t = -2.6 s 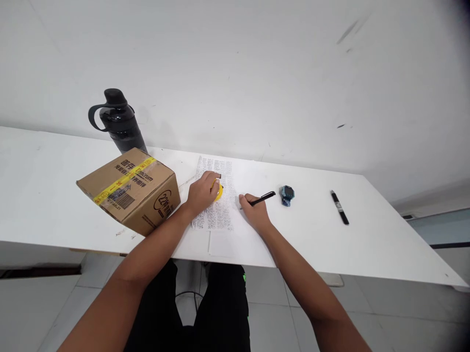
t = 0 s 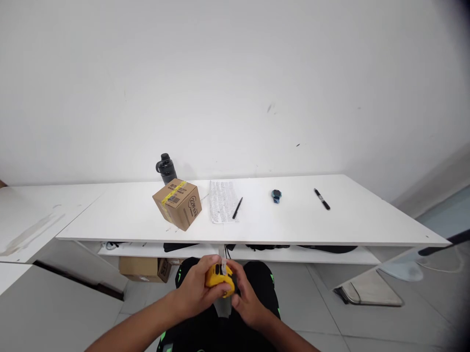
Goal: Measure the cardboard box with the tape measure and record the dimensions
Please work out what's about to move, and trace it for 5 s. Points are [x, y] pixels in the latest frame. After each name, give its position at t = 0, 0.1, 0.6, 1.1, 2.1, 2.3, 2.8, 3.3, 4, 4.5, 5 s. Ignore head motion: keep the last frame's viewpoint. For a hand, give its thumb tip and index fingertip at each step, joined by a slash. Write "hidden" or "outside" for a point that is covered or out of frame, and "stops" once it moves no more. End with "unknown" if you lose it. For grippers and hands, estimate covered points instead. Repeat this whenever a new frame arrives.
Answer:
yellow tape measure: [220, 281] [228, 276] [255, 263] [187, 191] [210, 191] [213, 191] [169, 191] [176, 181] [174, 186] [181, 206] [180, 208]
small cardboard box with yellow tape: [178, 203] [178, 203] [182, 205] [191, 209] [197, 210] [196, 209] [192, 214] [191, 211] stops
left hand: [223, 286]/[219, 257] [226, 286]/[218, 249] [190, 204]/[177, 191] [176, 199]/[165, 185] [178, 201]/[175, 192] [179, 200]/[175, 191] [177, 203]/[168, 195] [169, 184]/[172, 183] [173, 189]/[174, 190] stops
right hand: [231, 294]/[220, 265] [217, 296]/[210, 273] [248, 272]/[253, 260] [182, 198]/[190, 186] [205, 200]/[210, 190] [212, 199]/[217, 190] [166, 191]/[170, 181] [171, 183]/[176, 169] [172, 190]/[175, 179] [178, 211]/[182, 195] [177, 213]/[180, 197]

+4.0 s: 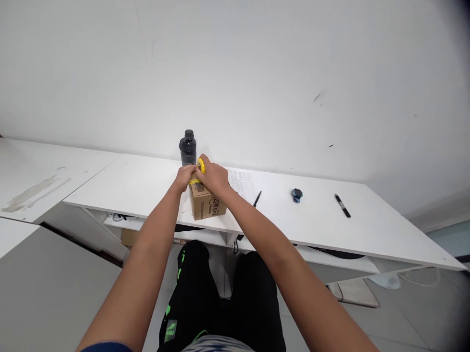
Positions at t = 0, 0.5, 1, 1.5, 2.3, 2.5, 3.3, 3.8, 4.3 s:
yellow tape measure: [201, 166] [211, 189] [210, 191] [200, 164] [165, 185] [175, 176] [164, 184] [164, 186] [219, 198]
small cardboard box with yellow tape: [207, 196] [207, 193] [207, 193] [206, 196] [188, 213] [188, 210] stops
left hand: [197, 169]/[197, 171] [198, 168]/[200, 169] [197, 169]/[200, 169] [194, 169]/[196, 169] [167, 209]/[164, 202] [168, 204]/[158, 198] [164, 200]/[161, 192] stops
right hand: [199, 170]/[202, 158] [207, 194]/[211, 178] [207, 196]/[210, 180] [196, 169]/[200, 157] [162, 184]/[165, 178] [177, 171]/[175, 170] [164, 187]/[161, 172] [164, 191]/[160, 175] [218, 206]/[219, 187]

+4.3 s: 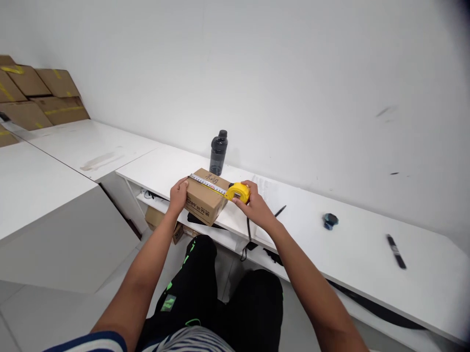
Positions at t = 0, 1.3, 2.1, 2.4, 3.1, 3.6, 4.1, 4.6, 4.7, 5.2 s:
yellow tape measure: [238, 193] [196, 178] [270, 286] [294, 248] [266, 185] stops
small cardboard box with yellow tape: [207, 197] [209, 206] [222, 177] [217, 175] stops
slim black pen: [278, 212] [278, 212] [278, 212] [278, 212] [287, 207] [296, 190] [302, 207] stops
left hand: [186, 183]/[190, 179] [186, 185]/[191, 180] [216, 179]/[210, 167] [297, 251]/[293, 227] [268, 191]/[269, 181] [273, 191]/[276, 186] [274, 189]/[275, 187] [272, 184]/[273, 186] stops
right hand: [236, 199]/[240, 183] [195, 184]/[196, 167] [280, 287]/[265, 274] [304, 254]/[280, 252] [298, 198]/[292, 196] [290, 195]/[287, 200] [283, 198]/[282, 208] stops

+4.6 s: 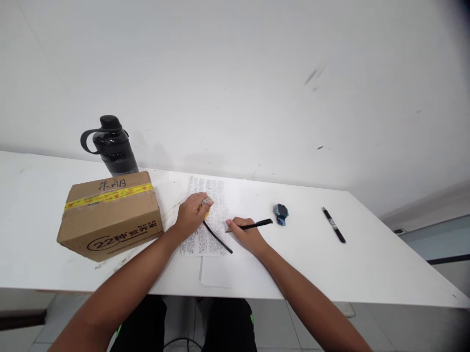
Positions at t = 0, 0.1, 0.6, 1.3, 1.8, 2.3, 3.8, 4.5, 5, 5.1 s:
yellow tape measure: [206, 208] [206, 209] [206, 209] [204, 207] [205, 209] [205, 209] [203, 205] [205, 214] [191, 326] outside
slim black pen: [250, 226] [250, 226] [251, 226] [250, 224] [252, 224] [253, 225] [257, 223] [236, 219] [218, 229] [218, 229]
left hand: [210, 202]/[212, 202] [210, 202]/[212, 202] [209, 200]/[213, 203] [207, 197]/[212, 204] [208, 199]/[212, 203] [211, 203]/[212, 203] [208, 200]/[208, 196] [209, 220]/[212, 208] outside/[196, 288] [153, 310]/[149, 235]
right hand: [227, 221]/[231, 234] [227, 221]/[231, 234] [228, 221]/[231, 234] [229, 220]/[233, 234] [230, 219]/[235, 234] [231, 219]/[237, 234] [238, 212]/[234, 220] [235, 211]/[233, 201] [213, 333]/[186, 309] outside/[197, 350]

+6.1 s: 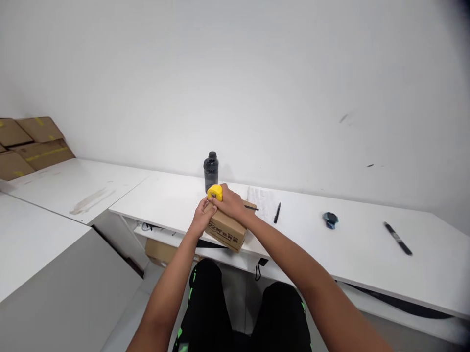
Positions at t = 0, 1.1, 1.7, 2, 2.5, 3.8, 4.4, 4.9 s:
yellow tape measure: [215, 194] [212, 193] [211, 185] [210, 185] [216, 194] [241, 215] [209, 186] [196, 195]
small cardboard box with yellow tape: [228, 224] [227, 217] [219, 214] [218, 215] [220, 216] [221, 211] [219, 214] [217, 224]
left hand: [215, 207]/[211, 197] [214, 210]/[201, 203] [210, 188]/[209, 190] [204, 190]/[207, 192] [204, 192]/[208, 190] [205, 191]/[210, 191] [201, 193]/[199, 183] [194, 226]/[188, 217]
right hand: [211, 198]/[216, 191] [210, 198]/[216, 191] [207, 188]/[215, 184] [207, 188]/[214, 184] [214, 195]/[215, 184] [238, 218]/[238, 204] [207, 190]/[212, 177] [196, 192]/[198, 186]

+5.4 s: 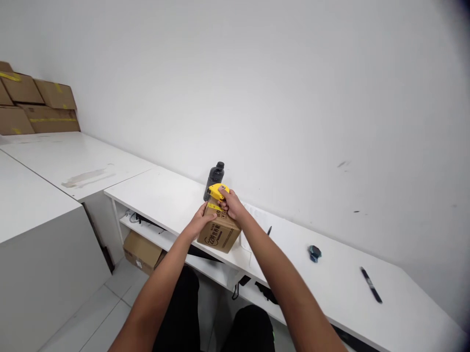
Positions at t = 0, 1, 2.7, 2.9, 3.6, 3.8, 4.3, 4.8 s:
yellow tape measure: [218, 192] [243, 211] [291, 345] [299, 347] [260, 220] [260, 222] [258, 216] [258, 218]
small cardboard box with yellow tape: [220, 228] [218, 224] [226, 202] stops
slim black pen: [269, 232] [269, 232] [269, 232] [269, 232] [268, 233] [270, 245] [261, 248] [296, 251]
left hand: [217, 214]/[212, 202] [214, 208]/[214, 199] [231, 200]/[221, 187] [281, 312]/[275, 277] [263, 212]/[263, 217] [263, 214]/[265, 218] stops
right hand: [221, 188]/[221, 190] [244, 215]/[243, 201] outside/[284, 343] outside/[284, 336] [282, 232]/[274, 227] [285, 240]/[276, 232] [275, 240]/[269, 236] [278, 232]/[274, 238]

